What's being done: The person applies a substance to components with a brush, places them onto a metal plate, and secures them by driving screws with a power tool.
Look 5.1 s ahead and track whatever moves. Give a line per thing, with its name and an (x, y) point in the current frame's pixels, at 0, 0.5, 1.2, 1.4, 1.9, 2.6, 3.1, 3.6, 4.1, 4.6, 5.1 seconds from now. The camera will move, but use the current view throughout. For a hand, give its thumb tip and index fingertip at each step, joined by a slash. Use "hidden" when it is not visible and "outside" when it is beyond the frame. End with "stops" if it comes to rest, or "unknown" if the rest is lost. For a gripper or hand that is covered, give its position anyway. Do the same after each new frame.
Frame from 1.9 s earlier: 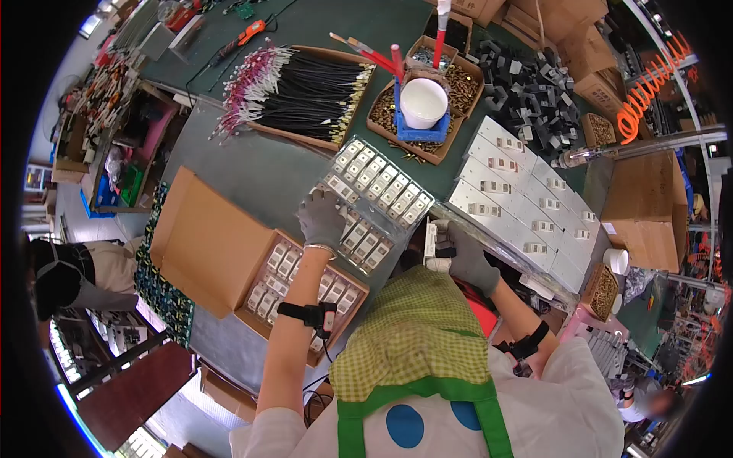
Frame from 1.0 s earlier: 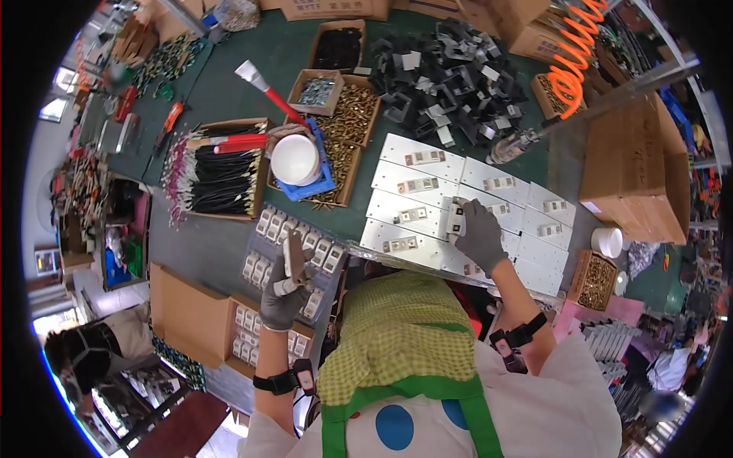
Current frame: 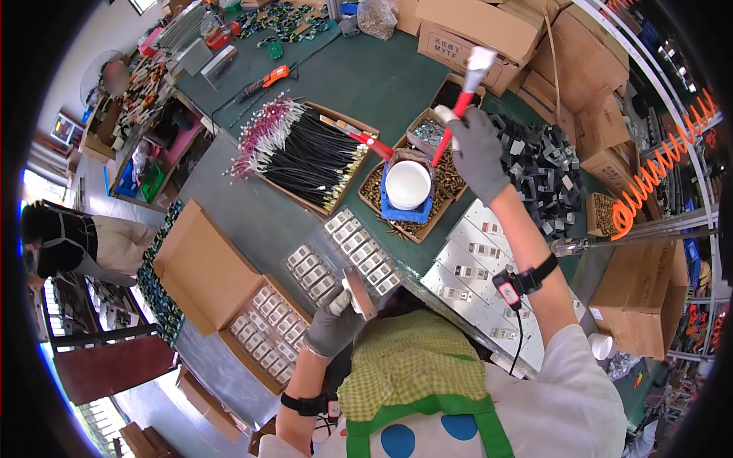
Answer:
white rectangular power module: (359, 293) (369, 201) (378, 200) (375, 204) (417, 233) (436, 250) (462, 256) (519, 293) (582, 294) (599, 319) (561, 343)
red-handled paste brush: (457, 111) (481, 194) (464, 194) (482, 195) (505, 257) (539, 307) (550, 352) (588, 347) (614, 382) (631, 389) (616, 393)
left hand: (344, 296)/(360, 273) (357, 202)/(365, 186) (370, 195)/(382, 183) (367, 202)/(373, 188) (402, 227)/(415, 211) (421, 250)/(438, 218) (450, 262)/(467, 231) (524, 290)/(534, 263) (592, 301)/(592, 284) (609, 323)/(605, 314) (561, 349)/(564, 340)
right hand: (458, 139)/(444, 111) (457, 177)/(446, 186) (452, 175)/(438, 182) (488, 179)/(466, 187) (506, 266)/(497, 240) (543, 336)/(539, 298) (541, 384)/(553, 352) (579, 367)/(591, 340) (606, 396)/(614, 378) (630, 398)/(630, 386) (617, 399)/(615, 392)

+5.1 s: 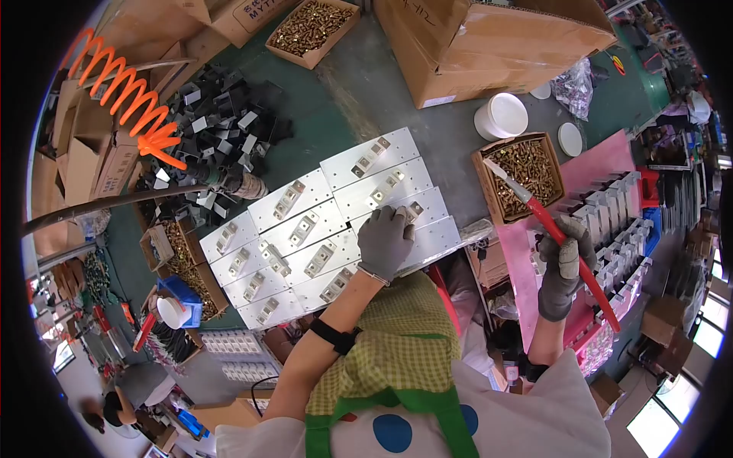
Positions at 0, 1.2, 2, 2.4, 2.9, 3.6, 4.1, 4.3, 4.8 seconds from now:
white rectangular power module: (275, 259) (275, 259) (275, 259) (275, 259) (262, 263) (262, 311) (221, 295) (231, 313) (218, 312)
red-handled paste brush: (557, 235) (533, 227) (420, 258) (270, 343) (306, 359) (291, 367) (290, 398) (254, 381) (238, 404)
left hand: (409, 227)/(401, 214) (398, 234)/(387, 221) (282, 297)/(261, 285) (250, 320)/(235, 314) (244, 282)/(248, 261) (222, 328)/(241, 290) (195, 327)/(205, 286) (198, 339)/(206, 297) (186, 345)/(198, 299)
right hand: (573, 242)/(561, 219) (548, 233)/(539, 210) (436, 267)/(426, 233) (269, 357)/(270, 323) (305, 372)/(304, 334) (294, 381)/(281, 352) (302, 424)/(293, 388) (262, 397)/(244, 371) (275, 456)/(254, 414)

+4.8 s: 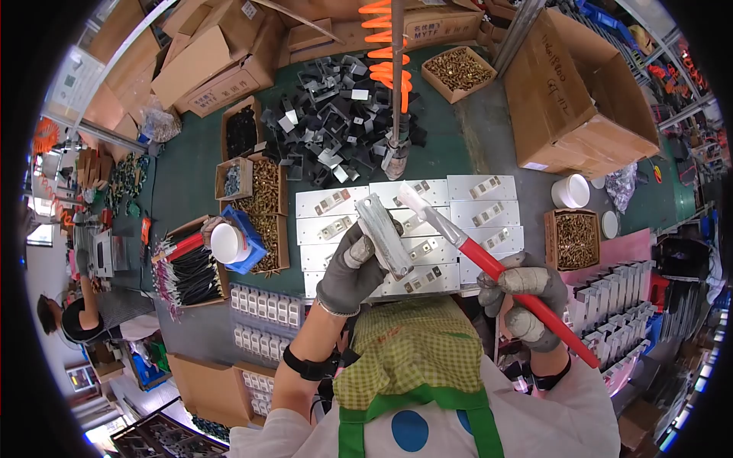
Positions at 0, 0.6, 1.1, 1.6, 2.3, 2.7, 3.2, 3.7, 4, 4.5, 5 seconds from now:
white rectangular power module: (384, 236) (366, 225) (364, 215) (369, 209) (423, 234) (444, 213) (503, 266) (507, 262) (507, 262) (501, 265) (496, 258)
red-handled paste brush: (499, 273) (453, 304) (468, 314) (479, 316) (513, 292) (545, 313) (619, 296) (610, 286) (608, 284) (605, 286) (558, 295)
left hand: (361, 244)/(382, 212) (348, 238)/(372, 207) (341, 228)/(362, 197) (348, 222)/(369, 192) (411, 238)/(429, 210) (436, 215)/(455, 200) (503, 274)/(500, 261) (506, 270)/(504, 261) (505, 271)/(502, 261) (494, 283)/(492, 262) (494, 277)/(490, 264)
right hand: (526, 322)/(504, 286) (462, 332)/(456, 297) (473, 344)/(468, 308) (477, 345)/(476, 311) (503, 313)/(508, 278) (528, 336)/(536, 303) (625, 310)/(619, 293) (614, 297)/(608, 282) (611, 294)/(605, 280) (608, 299)/(604, 283) unknown

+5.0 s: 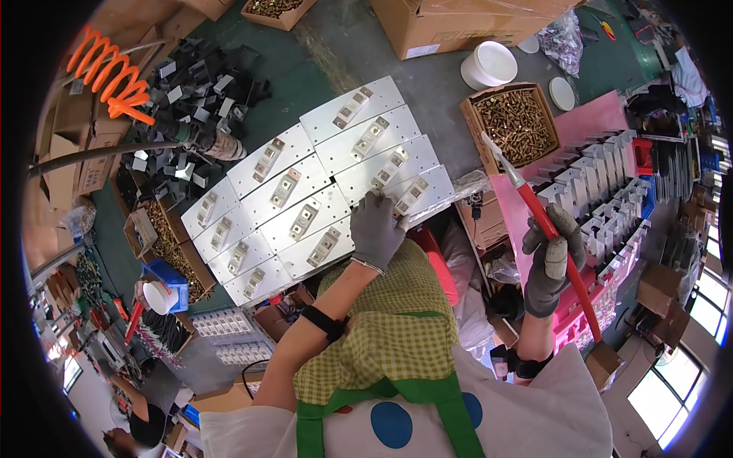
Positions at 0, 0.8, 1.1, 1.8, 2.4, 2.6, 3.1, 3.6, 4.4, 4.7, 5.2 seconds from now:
red-handled paste brush: (437, 291) (233, 353) (181, 368) (115, 263) (116, 274) (117, 282) (117, 282) (117, 282) (117, 282) (100, 281) (79, 179)
blue bin with white paste cup and brushes: (164, 292) (164, 292) (164, 292) (164, 292) (164, 292) (164, 292) (164, 292) (164, 292) (164, 287) (145, 286) (116, 186)
clear plastic tray of modules: (229, 338) (229, 338) (229, 338) (235, 334) (244, 324) (245, 318) (244, 332) (247, 349) stops
left hand: (404, 217)/(391, 203) (200, 325)/(232, 308) (177, 374)/(178, 359) (244, 374)/(232, 376) (235, 370)/(238, 376) (236, 368)/(241, 373) (245, 375)/(230, 372) (221, 368)/(208, 365) (175, 310)/(164, 309) (159, 308)/(148, 307) (176, 308)/(163, 306)

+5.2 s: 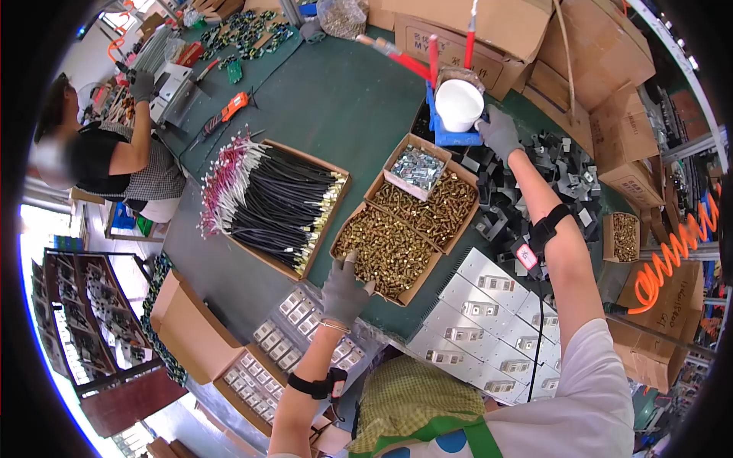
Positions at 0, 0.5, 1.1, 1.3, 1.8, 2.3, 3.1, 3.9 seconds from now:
red-handled paste brush: (470, 46) (467, 64) (467, 64) (467, 64) (467, 64) hidden hidden hidden
pneumatic screwdriver: (613, 309) (613, 309) (613, 309) (613, 309) (583, 310) (586, 345) (549, 351) (554, 355)
handful of brass screws: hidden hidden hidden hidden (405, 275) (403, 267) (483, 333) (495, 335)
left hand: (370, 280)/(353, 252) (394, 267)/(380, 230) (372, 247)/(375, 242) (353, 250)/(358, 238) (393, 275)/(403, 263) (392, 267)/(404, 258) (473, 324)/(482, 327) (495, 324)/(496, 333)
right hand: (477, 122)/(484, 114) (479, 143)/(493, 121) (550, 374)/(562, 361) (572, 340)/(589, 324) (560, 309)/(571, 281) (576, 344)/(594, 314) (555, 375)/(563, 338) (546, 377)/(570, 343)

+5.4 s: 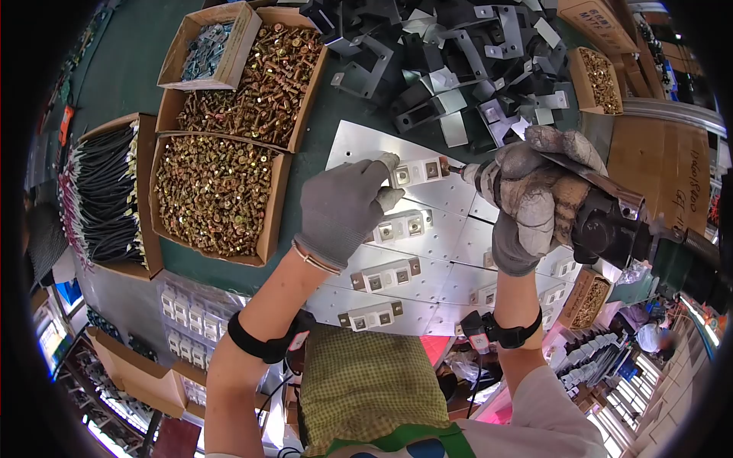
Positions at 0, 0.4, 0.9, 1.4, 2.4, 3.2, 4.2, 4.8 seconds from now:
pneumatic screwdriver: (567, 210) (569, 201) (564, 194) (562, 187) (522, 400) (508, 415) (533, 296) (529, 288)
left hand: (401, 191)/(392, 160) (400, 190)/(394, 161) (399, 192)/(394, 161) (398, 192)/(395, 162) (366, 266)/(381, 266) (381, 275)/(401, 283) (380, 247)/(372, 221) (381, 249)/(373, 222)
right hand: (527, 199)/(567, 129) (539, 207)/(563, 127) (518, 186)/(540, 119) (506, 182)/(534, 113) (522, 440)/(585, 352) (508, 454)/(592, 383) (472, 290)/(526, 213) (464, 268)/(528, 206)

